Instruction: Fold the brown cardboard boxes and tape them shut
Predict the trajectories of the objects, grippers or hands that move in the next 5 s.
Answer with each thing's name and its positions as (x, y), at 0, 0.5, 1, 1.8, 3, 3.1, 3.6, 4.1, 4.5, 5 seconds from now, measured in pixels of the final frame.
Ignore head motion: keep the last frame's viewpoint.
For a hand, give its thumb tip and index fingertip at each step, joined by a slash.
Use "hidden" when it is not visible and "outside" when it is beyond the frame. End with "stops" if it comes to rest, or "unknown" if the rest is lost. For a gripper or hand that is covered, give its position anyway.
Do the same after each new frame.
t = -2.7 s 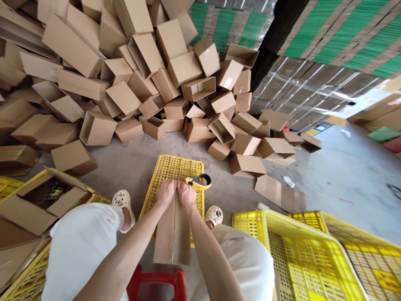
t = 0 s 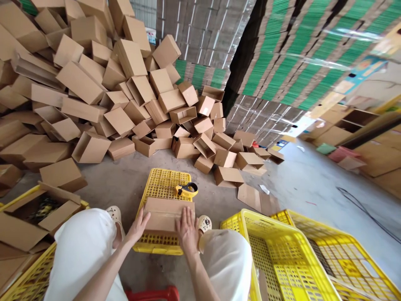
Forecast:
taped brown cardboard box: (168, 216) (169, 217) (167, 216) (169, 215) (170, 216) (170, 216) (169, 217) (171, 212) (176, 226) (169, 229)
right hand: (177, 219)/(182, 208) (192, 216)/(190, 215) (194, 216)/(193, 212) (195, 209)/(189, 215) (151, 219)/(152, 206) (169, 217)/(174, 205) (195, 212)/(189, 212) unknown

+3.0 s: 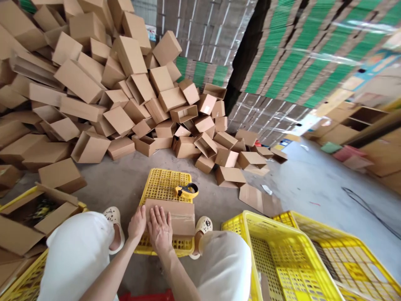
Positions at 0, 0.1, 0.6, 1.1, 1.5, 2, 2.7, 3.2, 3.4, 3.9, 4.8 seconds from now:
taped brown cardboard box: (170, 218) (169, 219) (168, 219) (170, 216) (175, 231) (168, 234) (170, 227) stops
left hand: (144, 207)/(145, 210) (144, 208)/(145, 210) (147, 206)/(148, 205) (164, 197)/(165, 182) (181, 216)/(185, 209) (166, 200)/(168, 203) (168, 200)/(168, 203) (168, 202)/(167, 204) (168, 209)/(167, 204) (170, 202)/(167, 204) (168, 206)/(166, 205)
right hand: (150, 222)/(152, 208) (168, 220)/(173, 207) (195, 216)/(189, 214) unknown

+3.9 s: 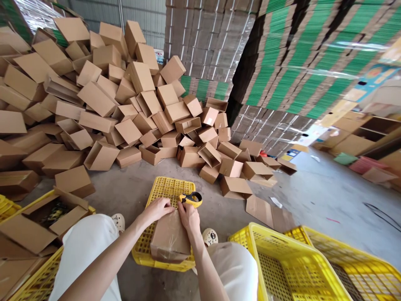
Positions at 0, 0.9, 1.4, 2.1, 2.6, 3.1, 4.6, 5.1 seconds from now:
left hand: (173, 207)/(170, 210) (170, 211)/(169, 210) (163, 226)/(164, 204) (169, 223)/(168, 205) (170, 214)/(171, 202) (171, 216)/(170, 201) (169, 214)/(172, 207) (169, 215)/(171, 208)
right hand: (179, 202)/(178, 211) (180, 203)/(178, 210) (179, 202)/(178, 211) (177, 207)/(174, 210) (183, 220)/(180, 208) (176, 249)/(183, 219) (176, 230)/(177, 214) (175, 235)/(175, 213)

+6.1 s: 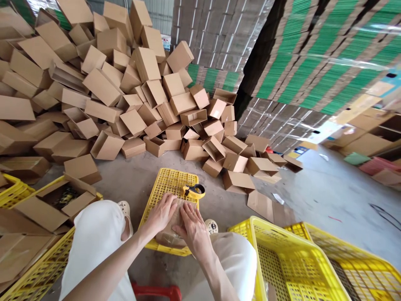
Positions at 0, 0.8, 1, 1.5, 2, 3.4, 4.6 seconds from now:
left hand: (175, 205)/(177, 198) (174, 203)/(178, 196) (172, 202)/(177, 195) (174, 204)/(175, 198) (177, 196)/(174, 200) (178, 196)/(174, 201) (174, 194)/(172, 201)
right hand: (178, 225)/(179, 206) (172, 225)/(177, 203) (172, 213)/(180, 196) (179, 197)/(180, 206) (189, 197)/(185, 197) (190, 196)/(185, 200) (190, 197)/(186, 195)

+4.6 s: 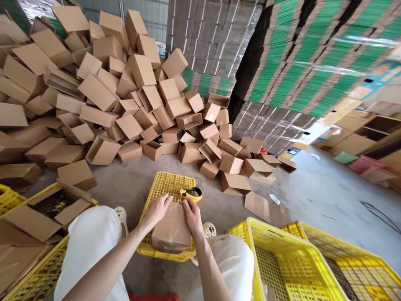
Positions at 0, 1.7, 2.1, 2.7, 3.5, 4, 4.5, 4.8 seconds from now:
taped brown cardboard box: (172, 227) (169, 239) (169, 247) (168, 245) (166, 247) (168, 244) stops
left hand: (170, 197)/(169, 204) (156, 228)/(160, 224) (161, 262)/(157, 235) (170, 210)/(167, 201) (172, 204)/(172, 204) (164, 225)/(163, 209) (153, 266)/(150, 241) (161, 252)/(154, 229)
right hand: (186, 200)/(182, 198) (186, 243)/(185, 226) (176, 254)/(186, 233) (182, 208)/(181, 205) (178, 230)/(183, 213) (177, 231)/(183, 214) (177, 231)/(182, 214) (175, 238)/(182, 217)

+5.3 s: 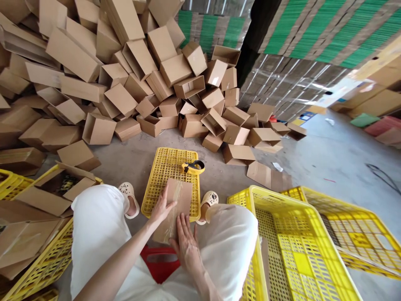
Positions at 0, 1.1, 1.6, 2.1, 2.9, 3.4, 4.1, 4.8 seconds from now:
taped brown cardboard box: (173, 212) (175, 207) (174, 214) (175, 208) (174, 214) (179, 217) (174, 202) (173, 204)
left hand: (174, 200)/(168, 184) (170, 241)/(176, 228) (165, 247)/(178, 234) (170, 223)/(178, 204) (164, 243)/(164, 245) unknown
right hand: (176, 238)/(177, 216) (167, 221)/(166, 209) (173, 190)/(174, 181) (177, 222)/(176, 208) (181, 180)/(182, 183) (187, 181)/(189, 181) (176, 217)/(174, 203) (163, 219)/(161, 203)

